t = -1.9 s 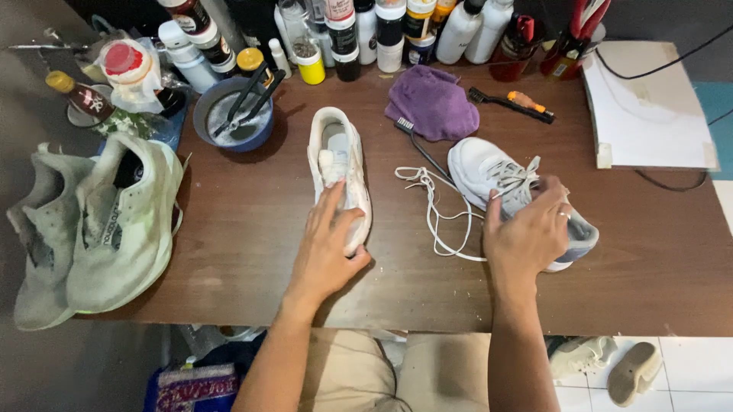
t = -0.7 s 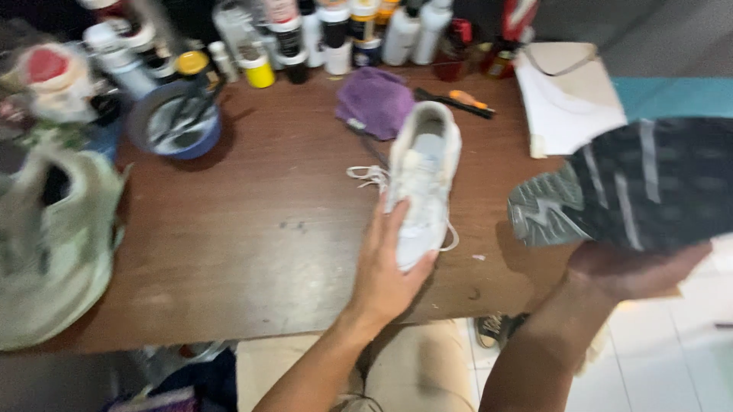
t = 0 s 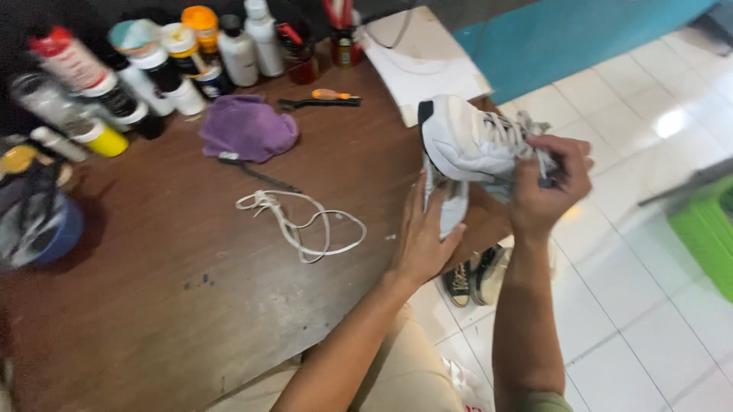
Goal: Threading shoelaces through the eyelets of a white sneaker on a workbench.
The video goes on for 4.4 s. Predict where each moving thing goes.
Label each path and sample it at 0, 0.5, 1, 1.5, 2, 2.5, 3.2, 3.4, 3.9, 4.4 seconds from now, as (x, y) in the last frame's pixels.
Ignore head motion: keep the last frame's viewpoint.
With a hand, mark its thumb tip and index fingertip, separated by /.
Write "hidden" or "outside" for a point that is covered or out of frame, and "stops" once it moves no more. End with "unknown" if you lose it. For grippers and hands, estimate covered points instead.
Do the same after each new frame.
white sneaker without laces: (449, 204) (603, 256) stops
white laced sneaker: (487, 147) (356, 235) (349, 216) (356, 198) (355, 196) (357, 194) (353, 197) (357, 195) stops
loose white shoelace: (298, 222) (298, 222) (298, 222) (428, 228) (464, 237) (462, 229) stops
black cleaning brush: (257, 174) (257, 174) (257, 174) (257, 174) (257, 174) (422, 153) (504, 144) (508, 154) stops
white shoelace of the laced sneaker: (510, 134) (353, 224) (349, 208) (358, 194) (359, 191) (359, 191) (358, 192) (361, 191) (364, 186) (367, 182)
left hand: (463, 223)/(445, 184) (303, 177)/(338, 147) (335, 179)/(351, 178) (333, 187)/(350, 178) (327, 182)/(346, 178) (327, 176)/(344, 175) (333, 199)/(352, 178) (362, 193)/(355, 178) (361, 183)/(356, 178) (352, 180)/(352, 176)
right hand: (523, 156)/(529, 143) (369, 246)/(359, 242) (372, 208)/(350, 194) (407, 214)/(413, 173) (483, 194)/(488, 195) (452, 177)/(451, 178) (520, 170)/(529, 158) (409, 182)/(405, 160) (409, 184)/(394, 175) (422, 155)/(428, 146)

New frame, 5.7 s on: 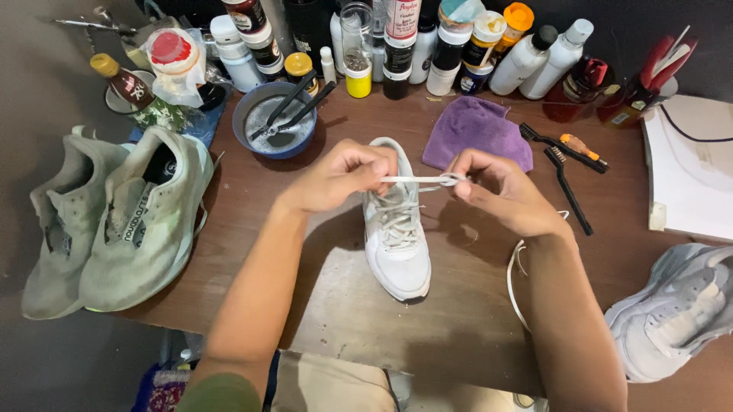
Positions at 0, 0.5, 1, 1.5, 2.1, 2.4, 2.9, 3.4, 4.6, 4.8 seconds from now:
white laced sneaker: (395, 223) (398, 222) (414, 213) (419, 202) (419, 204) (417, 200) (427, 195) (428, 198) (421, 209) (417, 209)
white shoelace of the laced sneaker: (407, 200) (409, 209) (416, 194) (423, 188) (429, 191) (423, 196) (428, 196) (425, 203) (417, 216) (416, 214)
left hand: (394, 167)/(376, 198) (387, 180)/(386, 180) (396, 186)/(411, 182) (407, 207)/(411, 164) (406, 208)/(415, 166) (409, 207)/(410, 163) (408, 198)/(412, 176) (419, 167)/(430, 156) (417, 167)/(427, 152) (414, 176)/(423, 150)
right hand: (452, 189)/(456, 193) (479, 183)/(486, 169) (437, 203)/(440, 193) (420, 182)/(432, 186) (426, 192)/(434, 190) (424, 185)/(430, 183) (422, 256)/(425, 264) (422, 264)/(429, 265) (425, 175)/(426, 169) (424, 182)/(427, 149)

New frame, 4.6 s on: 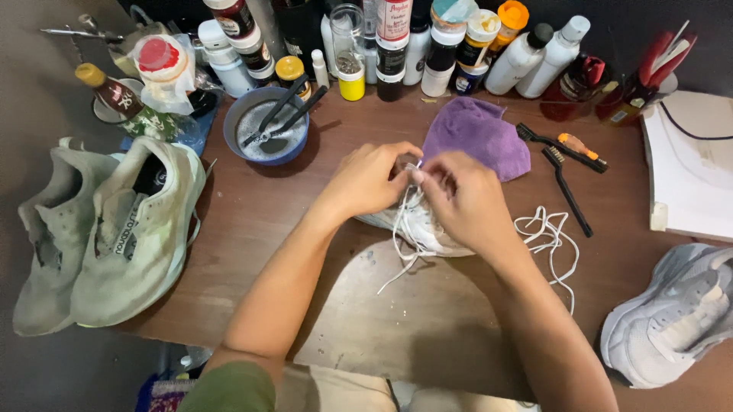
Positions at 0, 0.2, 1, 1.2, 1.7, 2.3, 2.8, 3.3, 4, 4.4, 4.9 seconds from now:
white laced sneaker: (413, 215) (410, 214) (413, 213) (411, 211) (420, 222) (423, 221) (418, 192) (415, 190) (415, 192) (413, 199) (421, 191)
white shoelace of the laced sneaker: (409, 223) (409, 220) (413, 226) (417, 231) (413, 220) (431, 215) (430, 198) (424, 201) (425, 210) (416, 214) (423, 204)
left hand: (408, 172)/(419, 156) (405, 181)/(414, 154) (393, 208)/(401, 199) (390, 213)/(390, 205) (400, 189)/(411, 189) (399, 183)/(413, 185) (398, 190)/(409, 180) (409, 208)/(406, 157) (415, 205)/(415, 174) (397, 184)/(413, 162) (403, 179)/(414, 158)
right hand: (416, 181)/(417, 175) (417, 187)/(418, 153) (419, 203)/(418, 199) (419, 182)/(420, 183) (435, 194)/(426, 182) (502, 172)/(479, 121) (444, 184)/(440, 169) (418, 187)/(416, 170) (421, 195)/(422, 199) (427, 184)/(422, 187) (419, 215)/(417, 218)

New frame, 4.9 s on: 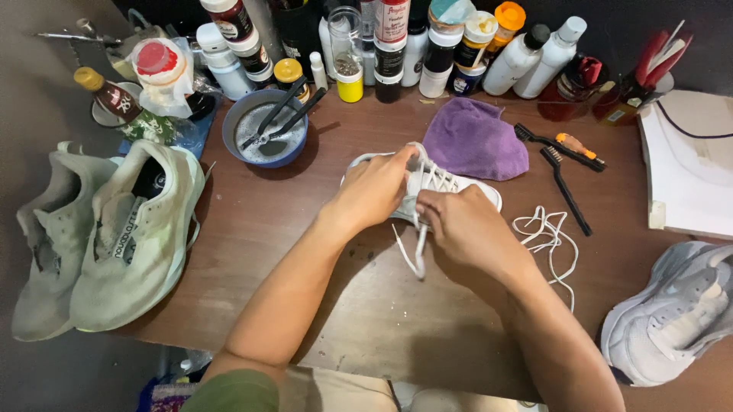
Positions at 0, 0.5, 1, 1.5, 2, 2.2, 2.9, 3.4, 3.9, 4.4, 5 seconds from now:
white laced sneaker: (421, 191) (421, 194) (420, 207) (421, 206) (419, 208) (407, 210) (410, 209) (413, 204) (406, 210) (409, 206) (415, 210)
white shoelace of the laced sneaker: (424, 204) (410, 219) (414, 218) (416, 216) (405, 210) (394, 210) (406, 207) (399, 203) (390, 213) (401, 215) (396, 217)
left hand: (403, 179)/(414, 158) (419, 175)/(415, 173) (409, 175)/(415, 169) (412, 177)/(415, 176) (405, 183)/(411, 180) (393, 177)/(399, 175) (389, 171)/(414, 172) (388, 180)/(381, 186) (392, 197)/(395, 189) (379, 197)/(383, 199) (395, 186)/(391, 190)
right hand: (420, 215)/(418, 218) (404, 230)/(405, 237) (429, 188)/(422, 168) (434, 186)/(430, 167) (426, 199)/(426, 169) (421, 200)/(414, 176) (435, 180)/(431, 173) (429, 173)/(432, 161) (410, 189)/(406, 181) (423, 179)/(436, 200) (408, 203)/(408, 197)

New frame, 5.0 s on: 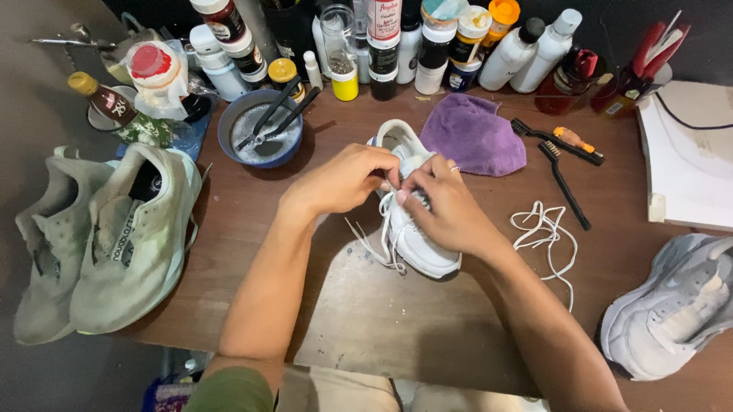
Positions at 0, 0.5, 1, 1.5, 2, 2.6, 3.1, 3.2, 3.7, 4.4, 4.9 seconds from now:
white laced sneaker: (411, 208) (408, 207) (424, 210) (419, 210) (418, 215) (419, 214) (406, 210) (402, 213) (427, 209) (424, 212) (417, 224)
white shoelace of the laced sneaker: (393, 215) (401, 212) (426, 203) (409, 217) (428, 206) (417, 223) (406, 204) (404, 206) (403, 198) (424, 212) (425, 216)
left hand: (391, 184)/(386, 188) (396, 181)/(393, 185) (402, 189)/(398, 191) (402, 186)/(403, 191) (392, 203)/(397, 204) (404, 211)/(401, 207) (382, 200)/(373, 187) (375, 193)/(368, 185) (238, 80)/(267, 116) (408, 199)/(410, 197) (401, 211)/(414, 201)
right hand: (405, 201)/(404, 195) (413, 190)/(407, 177) (489, 160)/(495, 142) (428, 184)/(436, 186) (546, 142)/(565, 145) (434, 211)/(437, 190) (428, 221)/(433, 201) (427, 223)/(431, 205) (441, 219)/(449, 204) (453, 209)/(469, 214) (468, 188)/(454, 196)

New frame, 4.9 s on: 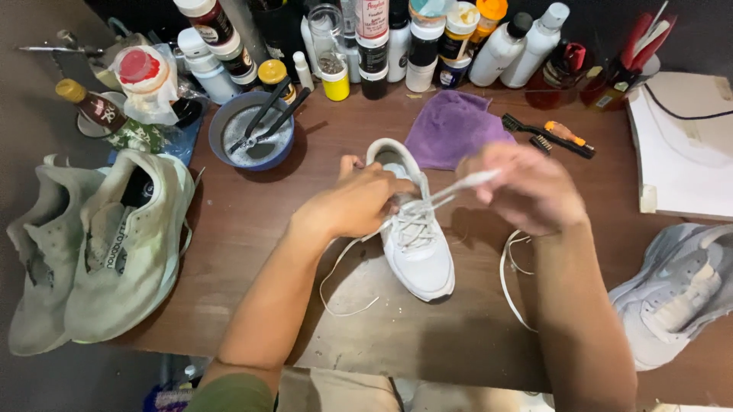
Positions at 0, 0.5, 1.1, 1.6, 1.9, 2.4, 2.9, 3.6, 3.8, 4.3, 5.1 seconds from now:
white laced sneaker: (412, 222) (408, 220) (399, 210) (400, 204) (407, 204) (404, 204) (409, 201) (408, 206) stops
white shoelace of the laced sneaker: (419, 214) (416, 206) (406, 208) (405, 208) (405, 219) (406, 208) (412, 218) (410, 228) (408, 226) (399, 230) (401, 234)
left hand: (396, 210)/(409, 199) (386, 199)/(401, 190) (392, 219)/(396, 183) (387, 206)/(395, 177) (393, 209)/(399, 177) (389, 216)/(396, 180) (391, 207)/(397, 180) (403, 209)/(402, 177) (401, 214)/(402, 177) (406, 222)/(407, 182) (405, 219)/(406, 182)
right hand: (461, 185)/(448, 194) (477, 152)/(501, 152) (407, 201)/(414, 202) (411, 224)/(410, 237) (397, 310)/(405, 320) (404, 208)/(423, 205) (422, 253)/(419, 262) (433, 209)/(425, 206) (418, 205)/(420, 203) (410, 214)/(407, 211) (418, 209)/(412, 204)

